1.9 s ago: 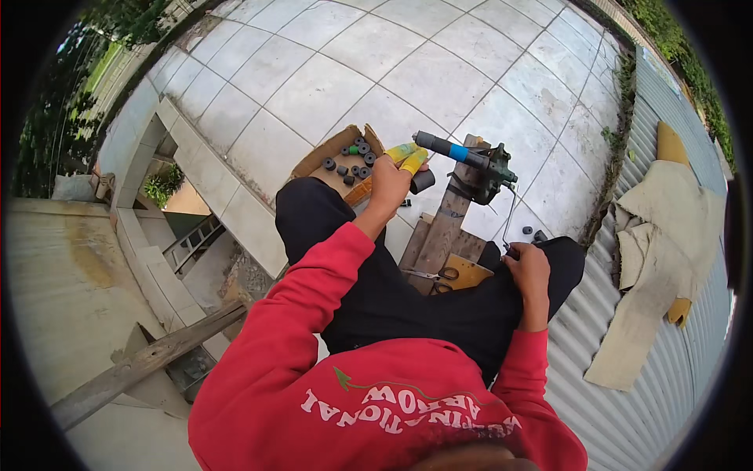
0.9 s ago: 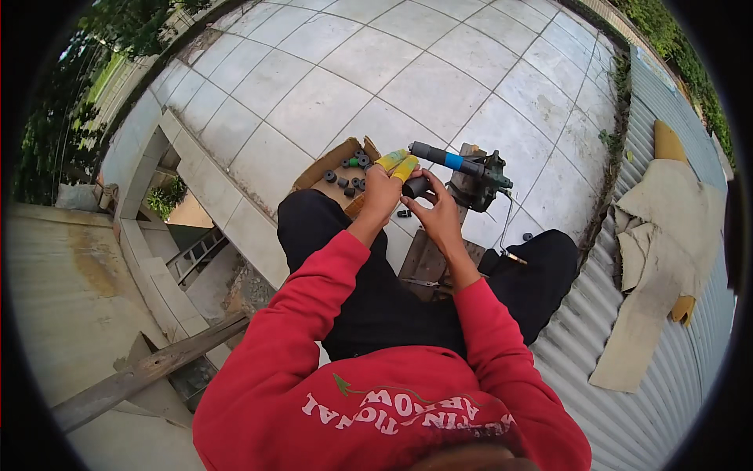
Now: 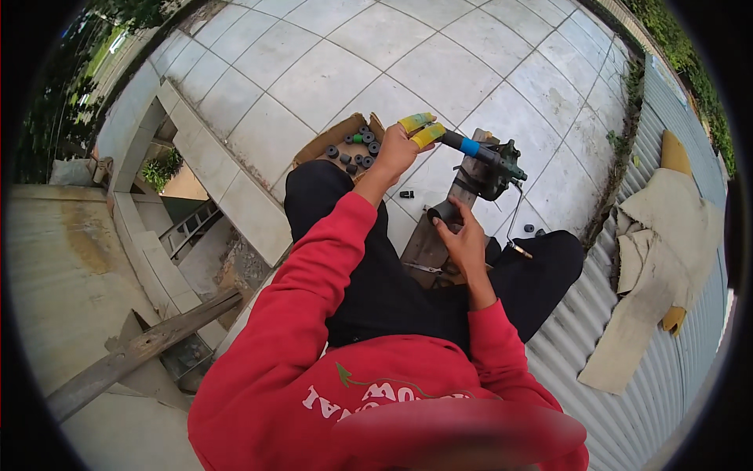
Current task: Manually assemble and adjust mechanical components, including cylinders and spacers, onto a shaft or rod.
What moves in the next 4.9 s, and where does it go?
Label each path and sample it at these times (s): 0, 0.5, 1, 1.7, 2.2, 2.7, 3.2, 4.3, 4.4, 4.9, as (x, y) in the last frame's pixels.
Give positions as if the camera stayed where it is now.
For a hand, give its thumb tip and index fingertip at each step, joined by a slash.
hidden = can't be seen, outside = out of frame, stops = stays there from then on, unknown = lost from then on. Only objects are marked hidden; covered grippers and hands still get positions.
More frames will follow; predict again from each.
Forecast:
black cylindrical spool: (444, 213) (546, 208) (510, 202) (510, 202) (510, 202) (510, 202) hidden hidden hidden hidden
left hand: (437, 131)/(436, 120) (434, 130)/(433, 120) (434, 130)/(433, 119) (424, 125)/(430, 118) (418, 133)/(431, 119) (422, 128)/(434, 123) (424, 128)/(435, 125) (427, 131)/(435, 128) (430, 131)/(438, 129) (425, 125)/(434, 123)
right hand: (436, 222)/(450, 199) (538, 216)/(542, 198) (535, 208)/(542, 195) (434, 190)/(431, 182) (445, 167)/(438, 162) (410, 180)/(409, 178) (403, 187)/(410, 188) (410, 156)/(407, 152) (412, 153)/(410, 148) (397, 187)/(404, 186)

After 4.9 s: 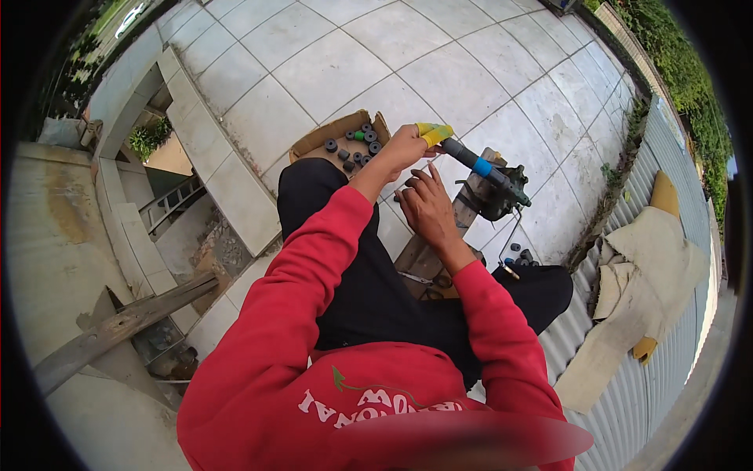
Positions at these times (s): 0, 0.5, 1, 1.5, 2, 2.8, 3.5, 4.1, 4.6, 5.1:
black-handled scissors: (429, 281) (429, 281) (429, 281) (429, 281) (429, 281) (429, 283) (429, 284) (432, 276) (432, 274) (440, 257)
left hand: (437, 136)/(445, 135) (441, 136)/(446, 137) (446, 139)/(450, 138) (447, 139)/(455, 138) (434, 140)/(443, 130) (411, 129)/(418, 124) (424, 130)/(431, 129) (426, 132)/(441, 119) (427, 133)/(441, 120) (428, 140)/(443, 120)
right hand: (400, 194)/(407, 194) (406, 200)/(415, 203) (407, 190)/(411, 192) (419, 164)/(417, 163) (407, 211)/(417, 214) (453, 277)/(457, 271) (443, 289)/(446, 274) (444, 286)/(448, 266) (448, 280)/(445, 263) (447, 272)/(447, 253)

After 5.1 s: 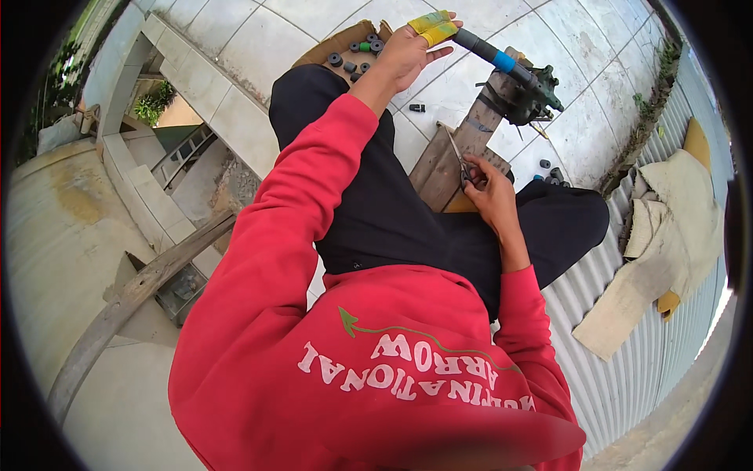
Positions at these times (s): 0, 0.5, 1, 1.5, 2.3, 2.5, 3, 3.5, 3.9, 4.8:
black-handled scissors: (462, 165) (518, 99) (494, 57) (498, 51) (447, 183) (444, 188) (450, 190) stops
left hand: (438, 36)/(453, 16) (463, 27)/(464, 15) (462, 27)/(466, 18) (463, 28)/(465, 18) (429, 29)/(439, 16) (415, 42)/(423, 37) (454, 59)/(464, 54) (454, 65)/(462, 56) (454, 53)/(465, 55) (447, 59)/(454, 54)
right hand: (470, 183)/(471, 162) (517, 97)/(505, 86) (513, 63)/(501, 59) (511, 58)/(502, 55) (464, 197)/(467, 185) (459, 204)/(462, 195) (492, 20)/(494, 21) (435, 38)/(439, 33) (420, 36)/(418, 32) (424, 35)/(424, 29)

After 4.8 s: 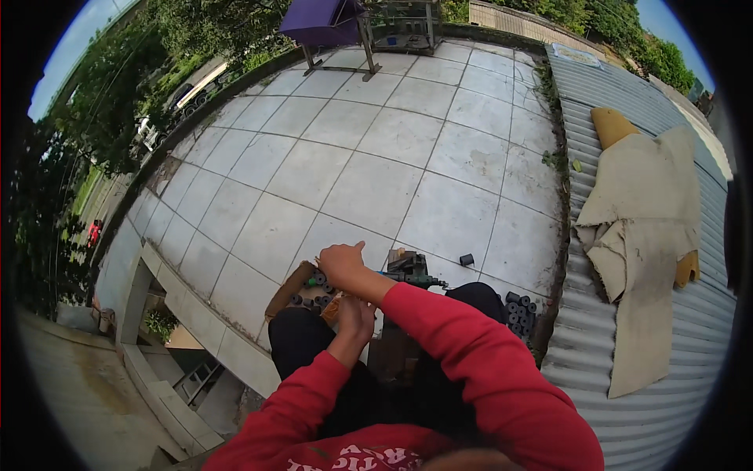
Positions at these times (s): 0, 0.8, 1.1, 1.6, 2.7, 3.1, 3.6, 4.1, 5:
left hand: (355, 282)/(360, 273) (329, 280)/(327, 264) (335, 279)/(332, 260) (331, 274)/(331, 259) (330, 270)/(335, 262) (330, 276)/(333, 260) (332, 267)/(335, 259) (329, 271)/(329, 259) (328, 263)/(328, 253)
right hand: (332, 271)/(332, 264) (346, 274)/(353, 266) stops

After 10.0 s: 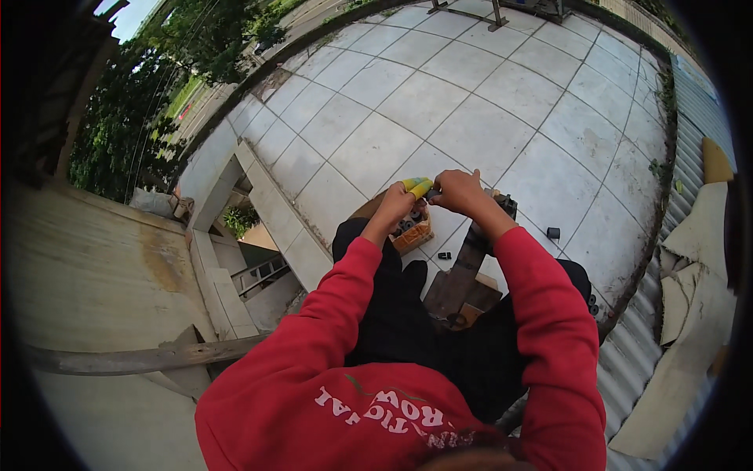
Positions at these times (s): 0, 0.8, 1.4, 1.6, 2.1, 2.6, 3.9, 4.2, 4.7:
left hand: (418, 192)/(428, 189) (423, 191)/(430, 194) (422, 185)/(430, 187) (421, 185)/(431, 173) (422, 185)/(428, 181) (422, 179)/(425, 178) (430, 182)/(432, 185) (423, 183)/(421, 189) (413, 192)/(427, 183)
right hand: (434, 203)/(441, 190) (435, 203)/(441, 191) (434, 203)/(441, 190) (435, 203)/(441, 191) (435, 203)/(442, 191) (433, 202)/(440, 192) (435, 204)/(442, 192) (432, 203)/(439, 191) (449, 203)/(459, 187)

